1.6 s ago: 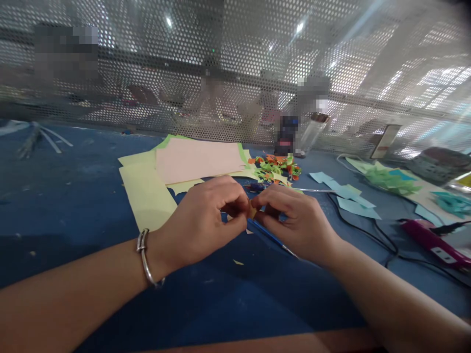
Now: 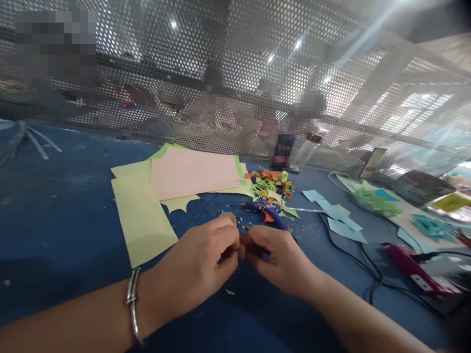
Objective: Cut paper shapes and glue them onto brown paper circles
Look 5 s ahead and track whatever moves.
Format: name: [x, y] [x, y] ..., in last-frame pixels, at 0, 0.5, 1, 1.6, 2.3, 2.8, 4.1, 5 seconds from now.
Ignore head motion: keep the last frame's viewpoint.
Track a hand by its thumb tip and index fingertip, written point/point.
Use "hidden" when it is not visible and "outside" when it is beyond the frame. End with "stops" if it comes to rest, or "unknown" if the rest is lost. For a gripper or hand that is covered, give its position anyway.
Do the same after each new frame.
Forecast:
yellow folded paper butterfly: [241, 251] [241, 249] [231, 213] [219, 199] [223, 202] [224, 203] [225, 205] [216, 193]
blue hot glue gun: [269, 212] [269, 212] [269, 212] [273, 205] [294, 184] [279, 198] [277, 199] [250, 199]
left hand: [230, 251]/[233, 262] [230, 251]/[234, 260] [223, 213]/[224, 217] [216, 204]/[213, 203] [218, 208]/[216, 208] [217, 209]/[218, 210] [219, 210]/[219, 211] [212, 199]/[211, 197]
right hand: [247, 253]/[248, 260] [245, 251]/[247, 262] [271, 216]/[272, 218] [277, 215]/[280, 214] [284, 198]/[296, 209] [272, 221]/[283, 229] [272, 224]/[283, 233] [236, 232]/[233, 234]

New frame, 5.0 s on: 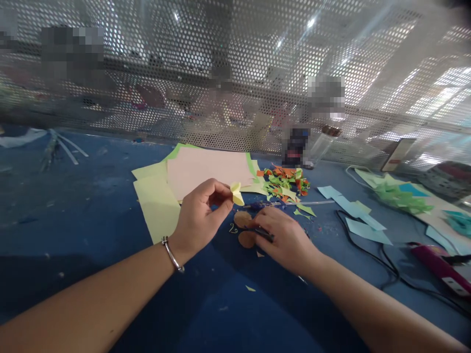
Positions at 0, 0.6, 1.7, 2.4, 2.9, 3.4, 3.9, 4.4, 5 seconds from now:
yellow folded paper butterfly: [236, 194] [236, 195] [255, 212] [258, 215] stops
small curled yellow paper strip: [233, 228] [232, 227] [260, 211] [260, 216] [260, 216] [259, 214] [259, 212] [257, 211] [262, 212]
left hand: [232, 201]/[231, 198] [229, 202]/[231, 201] [247, 215]/[250, 219] [248, 221]/[252, 224] [248, 222]/[253, 227] [248, 218]/[251, 219] [248, 220]/[255, 221] [247, 219]/[250, 220] [249, 220]/[251, 223]
right hand: [255, 231]/[252, 233] [237, 232]/[233, 231] [272, 217]/[268, 217] [269, 218]/[266, 219] [265, 218]/[264, 211] [265, 217]/[263, 215] [264, 215]/[263, 217] [265, 216]/[263, 215] [270, 218]/[272, 222]

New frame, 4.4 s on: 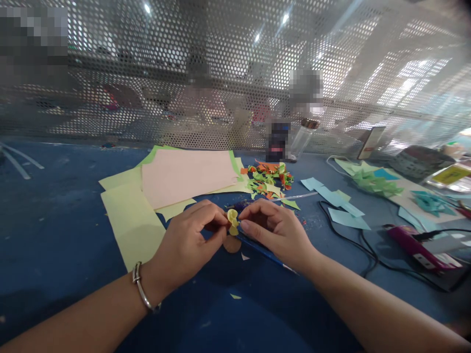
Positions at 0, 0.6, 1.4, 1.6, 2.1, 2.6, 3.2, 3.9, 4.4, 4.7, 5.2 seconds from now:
small curled yellow paper strip: [235, 218] [240, 218] [240, 211] [241, 213] hidden hidden hidden [241, 223] [240, 222] [240, 224] [239, 227]
left hand: [224, 227]/[227, 229] [226, 229]/[228, 232] [234, 221]/[224, 222] [233, 220]/[223, 222] [232, 220]/[224, 222] [233, 224]/[223, 224] [226, 223]/[226, 226] [228, 228]/[229, 231] [227, 228]/[229, 232] [226, 230]/[228, 232] [225, 232]/[227, 236]
right hand: [240, 224]/[240, 222] [247, 225]/[249, 229] [248, 223]/[239, 223] [249, 224]/[242, 224] [242, 226]/[242, 218] [242, 228]/[243, 222] [250, 218]/[254, 214] [244, 225]/[248, 219] [242, 226]/[246, 221] [241, 231]/[241, 222] [242, 231]/[239, 229]

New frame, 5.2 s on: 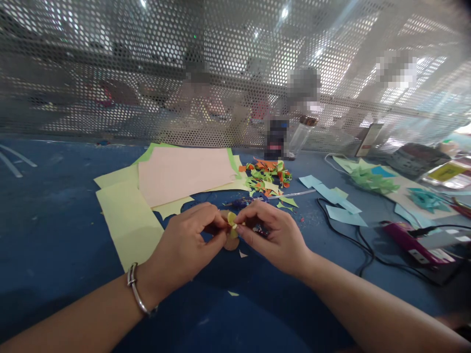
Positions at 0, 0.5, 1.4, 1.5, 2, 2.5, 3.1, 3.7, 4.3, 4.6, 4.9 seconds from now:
yellow folded paper butterfly: [233, 225] [233, 225] [230, 222] [230, 223] [230, 225] [230, 225] [226, 217] [264, 187] hidden hidden hidden
small curled yellow paper strip: [236, 226] [237, 226] [237, 222] [237, 223] hidden hidden [230, 209] hidden hidden hidden hidden
left hand: [222, 230]/[224, 234] [224, 229]/[227, 234] [224, 227]/[224, 229] [222, 228]/[224, 231] [220, 230]/[222, 236] [221, 232]/[223, 238] [219, 222]/[216, 227] [219, 220]/[216, 224] [212, 223]/[214, 224] [213, 230]/[217, 224] [153, 190]/[145, 177]
right hand: [239, 229]/[237, 227] [239, 229]/[238, 227] [238, 229]/[237, 223] [238, 230]/[236, 222] [239, 228]/[235, 225] [239, 228]/[235, 226] [231, 229]/[234, 225] [265, 188]/[267, 192] [282, 191]/[284, 196] [267, 217]/[275, 215] [271, 222]/[274, 216]

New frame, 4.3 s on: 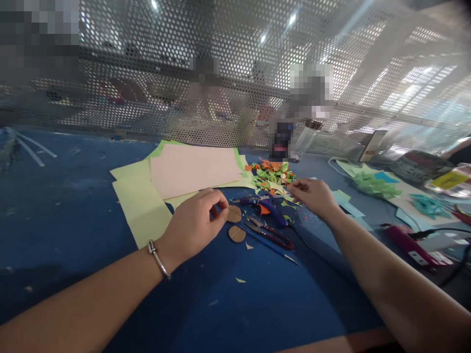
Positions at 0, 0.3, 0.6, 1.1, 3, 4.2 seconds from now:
pink paper sheet: [194, 169] [194, 169] [194, 169] [196, 170] [222, 136] [233, 125]
pale yellow rectangular paper sheet: [141, 210] [141, 210] [141, 210] [153, 229] [129, 224] [129, 224]
left hand: [224, 211]/[226, 213] [224, 218]/[227, 214] [171, 180]/[162, 168] [169, 194]/[146, 178] unknown
right hand: [287, 188]/[289, 194] [273, 211]/[280, 210] [276, 216]/[280, 211] [278, 211]/[282, 210] [285, 192]/[282, 193] [300, 180]/[298, 188]

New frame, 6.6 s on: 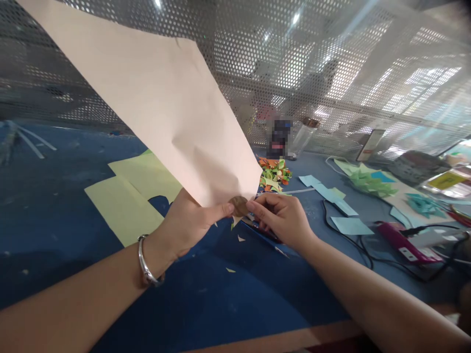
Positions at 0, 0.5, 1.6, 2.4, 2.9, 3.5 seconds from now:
pink paper sheet: [169, 103] hidden [163, 126] [142, 121] [136, 128] [151, 140]
brown paper circle: [238, 206] hidden [237, 200] [234, 197] [234, 191] [237, 195]
small dark red thread snips: [263, 230] [255, 222] [258, 194] [258, 190] [251, 195] [253, 198]
right hand: [247, 204]/[252, 215] [259, 227]/[263, 229] [254, 202]/[259, 207] [254, 196]/[254, 205] [255, 195]/[249, 215] [256, 194]/[248, 216]

